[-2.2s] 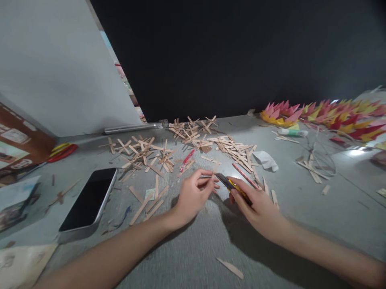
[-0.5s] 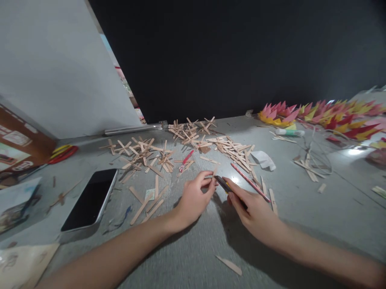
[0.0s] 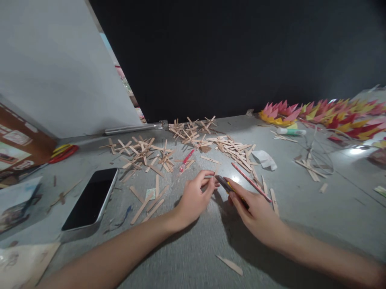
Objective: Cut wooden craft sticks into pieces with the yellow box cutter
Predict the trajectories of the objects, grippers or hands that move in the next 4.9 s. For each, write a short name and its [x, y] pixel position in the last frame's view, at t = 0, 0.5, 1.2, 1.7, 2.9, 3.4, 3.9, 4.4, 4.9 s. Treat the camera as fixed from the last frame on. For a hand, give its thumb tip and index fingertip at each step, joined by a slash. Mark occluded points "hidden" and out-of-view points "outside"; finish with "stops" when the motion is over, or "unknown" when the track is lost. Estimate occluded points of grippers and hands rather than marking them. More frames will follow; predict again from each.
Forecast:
yellow and black box cutter: [231, 189] [231, 191] [231, 190] [231, 191] [232, 191] [232, 195] [233, 191] [236, 198] [240, 185]
wooden craft stick: [214, 177] [214, 175] [214, 176] [215, 173] [214, 176] [214, 177] [216, 173] [216, 174] [211, 169]
left hand: [217, 179]/[216, 176] [216, 177]/[214, 181] [215, 176]/[214, 183] [215, 178]/[214, 184] [216, 174]/[216, 183] [215, 175]/[215, 183] [219, 178]/[218, 181] [217, 179]/[218, 185] [213, 171]/[212, 176]
right hand: [232, 195]/[222, 181] [232, 195]/[222, 181] [231, 195]/[222, 182] [231, 195]/[222, 182] [228, 193]/[226, 202] [226, 190]/[223, 196] [228, 188]/[228, 197] [229, 188]/[228, 193] [234, 180]/[233, 186]

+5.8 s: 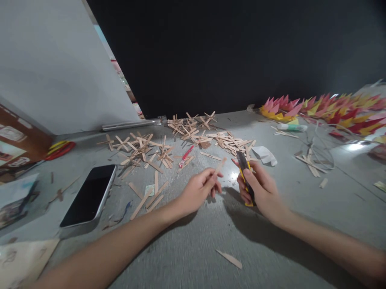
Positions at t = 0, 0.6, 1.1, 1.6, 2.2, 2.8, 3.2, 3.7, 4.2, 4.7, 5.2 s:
yellow and black box cutter: [246, 175] [233, 186] [233, 187] [234, 192] [238, 196] [238, 195] [244, 191] [240, 190] [235, 199] [233, 200] [231, 200]
wooden craft stick: [220, 169] [213, 168] [215, 167] [215, 170] [215, 168] [214, 169] [222, 175] [225, 180] [227, 182] [224, 183] [223, 183]
left hand: [220, 175]/[222, 182] [216, 175]/[219, 170] [218, 177]/[220, 172] [218, 177]/[220, 171] [218, 176]/[220, 171] [218, 176]/[219, 171] [227, 185]/[227, 182] [229, 197]/[232, 189] [230, 192]/[231, 195] [228, 186]/[225, 198] [229, 186]/[224, 197]
right hand: [241, 171]/[239, 173] [228, 188]/[228, 195] [228, 190]/[226, 195] [228, 185]/[229, 193] [230, 183]/[230, 189] [231, 183]/[230, 190] [232, 189]/[227, 180] [231, 190]/[223, 182] [235, 197]/[225, 187] [234, 197]/[226, 190] [233, 199]/[226, 191]

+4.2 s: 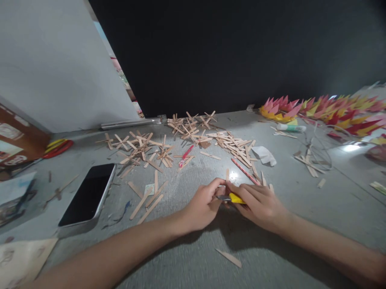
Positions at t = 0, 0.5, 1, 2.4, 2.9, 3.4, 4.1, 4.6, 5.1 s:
yellow and black box cutter: [235, 198] [233, 200] [231, 200] [233, 196] [237, 193] [242, 186] [235, 190] [244, 184] [230, 184]
wooden craft stick: [227, 181] [224, 182] [223, 182] [224, 184] [225, 187] [224, 187] [224, 191] [217, 181] [214, 180]
left hand: [230, 192]/[230, 195] [228, 185]/[225, 197] [229, 185]/[224, 196] [228, 194]/[221, 198] [230, 185]/[227, 195] [228, 181]/[228, 193] [228, 184]/[225, 197] [219, 172]/[220, 184] [215, 170]/[218, 180]
right hand: [235, 196]/[225, 187] [233, 197]/[226, 189] [233, 198]/[226, 191] [232, 195]/[224, 190] [230, 192]/[226, 190] [229, 187]/[229, 186] [225, 190]/[224, 194] [231, 185]/[231, 188] [234, 188]/[224, 176]

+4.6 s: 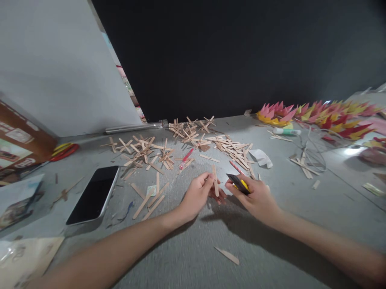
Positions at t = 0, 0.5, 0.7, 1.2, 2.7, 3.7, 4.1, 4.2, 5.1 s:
yellow and black box cutter: [241, 185] [228, 185] [228, 185] [240, 184] [234, 187] [229, 187] stops
wooden craft stick: [215, 181] [213, 181] [212, 179] [219, 182] [209, 172] [211, 171] [213, 172] stops
left hand: [217, 173]/[218, 185] [214, 171]/[217, 181] [211, 171]/[216, 178] [220, 177]/[222, 176] [216, 173]/[211, 177] [215, 177]/[211, 179] [216, 179]/[213, 179] [216, 178]/[214, 176] [216, 175]/[214, 172]
right hand: [228, 186]/[229, 188] [232, 188]/[222, 177] [230, 189]/[220, 177] [232, 188]/[227, 176] [226, 189]/[225, 187] [226, 194]/[225, 198] [225, 195]/[227, 203] [225, 195]/[226, 201] [228, 191]/[227, 196]

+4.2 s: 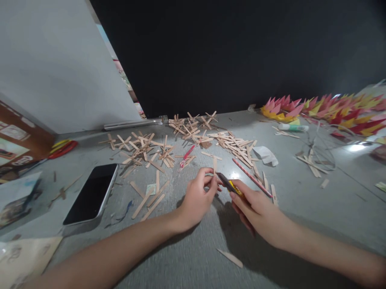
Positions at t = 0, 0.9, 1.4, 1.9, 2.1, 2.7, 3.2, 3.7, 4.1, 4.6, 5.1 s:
wooden craft stick: [215, 169] [217, 168] [221, 169] [224, 174] stops
left hand: [219, 177]/[216, 175] [219, 174]/[216, 171] [220, 171]/[219, 177] [225, 176]/[223, 180] [225, 176]/[224, 183] [226, 178]/[224, 186] [225, 178]/[224, 186] [226, 180]/[225, 192] stops
right hand: [229, 195]/[229, 201] [231, 191]/[230, 195] [237, 183]/[226, 173] stops

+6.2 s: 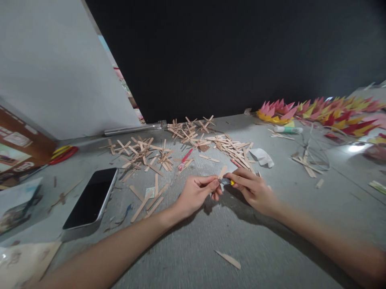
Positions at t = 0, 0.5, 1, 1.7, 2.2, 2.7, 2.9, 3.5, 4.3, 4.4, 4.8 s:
yellow and black box cutter: [232, 182] [233, 183] [239, 175] [233, 186] [234, 187] [234, 189] [234, 190] [233, 192] stops
wooden craft stick: [221, 175] [222, 175] [211, 165] [212, 172] [214, 175] stops
left hand: [223, 180]/[223, 193] [222, 181]/[223, 192] [213, 170]/[212, 174] [217, 175]/[212, 175] [219, 178]/[214, 179] [220, 181]/[218, 184] [220, 181]/[218, 185] [218, 176]/[217, 181] [218, 175]/[216, 180] stops
right hand: [235, 182]/[222, 176] [235, 183]/[222, 176] [240, 177]/[230, 169] [229, 185]/[229, 195] [228, 188]/[230, 196] [228, 189]/[230, 197] [228, 190]/[229, 198] [226, 186]/[228, 197] [225, 183]/[227, 195] [226, 183]/[229, 195] [226, 183]/[231, 195]

